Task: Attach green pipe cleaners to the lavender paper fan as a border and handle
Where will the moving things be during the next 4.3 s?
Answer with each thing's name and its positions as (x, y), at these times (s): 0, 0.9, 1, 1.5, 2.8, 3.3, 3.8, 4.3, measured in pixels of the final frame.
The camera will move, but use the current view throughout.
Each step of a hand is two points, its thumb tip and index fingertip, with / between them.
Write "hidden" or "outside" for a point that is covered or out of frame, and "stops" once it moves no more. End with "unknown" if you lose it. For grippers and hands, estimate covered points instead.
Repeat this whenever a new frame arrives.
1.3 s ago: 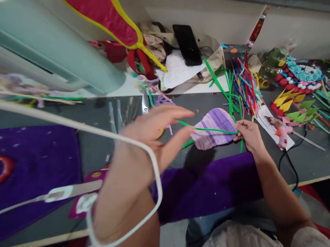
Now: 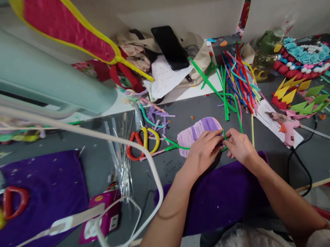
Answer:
green pipe cleaner with hooked end: (187, 148) (189, 153) (188, 153) (186, 155) stops
right hand: (225, 142)/(225, 140) (229, 134)/(229, 133) (233, 132)/(232, 134) (294, 125)/(295, 124) (280, 110)/(277, 114) (277, 112)/(278, 115) (277, 111)/(277, 115) (296, 115)/(297, 119)

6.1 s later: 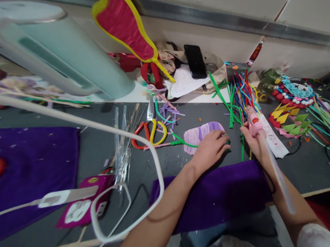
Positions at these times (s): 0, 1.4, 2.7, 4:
pink hot glue gun: (254, 123) (243, 126) (285, 134) (285, 134)
left hand: (231, 146)/(232, 141) (240, 149)/(239, 158) (232, 144)/(228, 151) (233, 145)/(229, 151)
right hand: (242, 128)/(243, 128) (242, 134)/(241, 129) (277, 133)/(276, 142) (276, 133)/(277, 142)

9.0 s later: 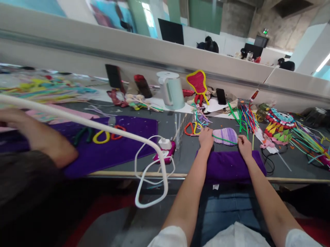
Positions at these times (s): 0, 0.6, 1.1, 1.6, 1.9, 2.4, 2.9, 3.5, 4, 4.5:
lavender striped fan: (225, 137) (225, 136) (221, 123) (217, 112) (212, 109) (199, 112) (203, 113) (210, 114) stops
green pipe cleaner with hooked end: (225, 141) (227, 140) (229, 137) (221, 133) (224, 129) (232, 143) (229, 141) (244, 137) stops
left hand: (210, 134)/(214, 132) (210, 135)/(213, 134) (207, 133)/(208, 130) (208, 130)/(209, 129) (208, 129)/(207, 127) (208, 129)/(205, 127) (212, 131)/(209, 129) (214, 131)/(213, 130) (217, 134)/(215, 129) (217, 135)/(214, 129)
right hand: (239, 139)/(237, 137) (235, 142)/(233, 142) (237, 138)/(236, 138) (221, 135)/(221, 131) (227, 130)/(224, 129) (228, 136)/(226, 136) (223, 137)/(221, 138) (217, 142)/(217, 145) stops

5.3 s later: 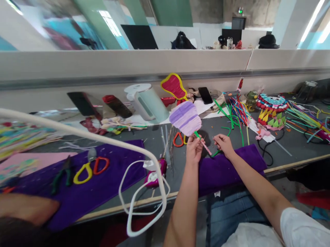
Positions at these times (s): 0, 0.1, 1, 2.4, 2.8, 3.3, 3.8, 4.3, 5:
lavender striped fan: (185, 118) (184, 117) (193, 115) (188, 117) (189, 117) (191, 118) (191, 118) (187, 116) (197, 90)
left hand: (200, 139)/(196, 135) (200, 139)/(196, 134) (208, 140)/(204, 135) (202, 139)/(197, 134) (203, 139)/(198, 134) (204, 139)/(199, 133) (203, 139)/(198, 134) (200, 139)/(195, 135) (208, 113)/(203, 109)
right hand: (214, 137)/(214, 140) (218, 133)/(218, 137) (208, 150)/(209, 153) (234, 108)/(234, 113) (232, 114)/(233, 115) (226, 114)/(227, 116) (231, 118)/(232, 116) (232, 115)/(232, 114) (236, 107)/(233, 104)

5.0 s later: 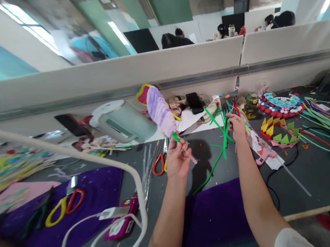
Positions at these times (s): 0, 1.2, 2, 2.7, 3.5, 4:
lavender striped fan: (161, 112) (171, 122) (173, 120) (158, 122) (151, 124) (151, 124)
long green pipe cleaner: (227, 127) (216, 109) (196, 125) (194, 130) (207, 128) (189, 149)
left hand: (182, 143)/(176, 136) (192, 147)/(186, 140) (185, 146)/(184, 138) (181, 146)/(177, 139) (174, 146)/(169, 140) (174, 146)/(168, 140)
right hand: (230, 120)/(227, 115) (206, 123)/(211, 128) (191, 127)/(199, 130) (179, 142)/(179, 144) (202, 151)/(206, 153) (227, 125)/(227, 127)

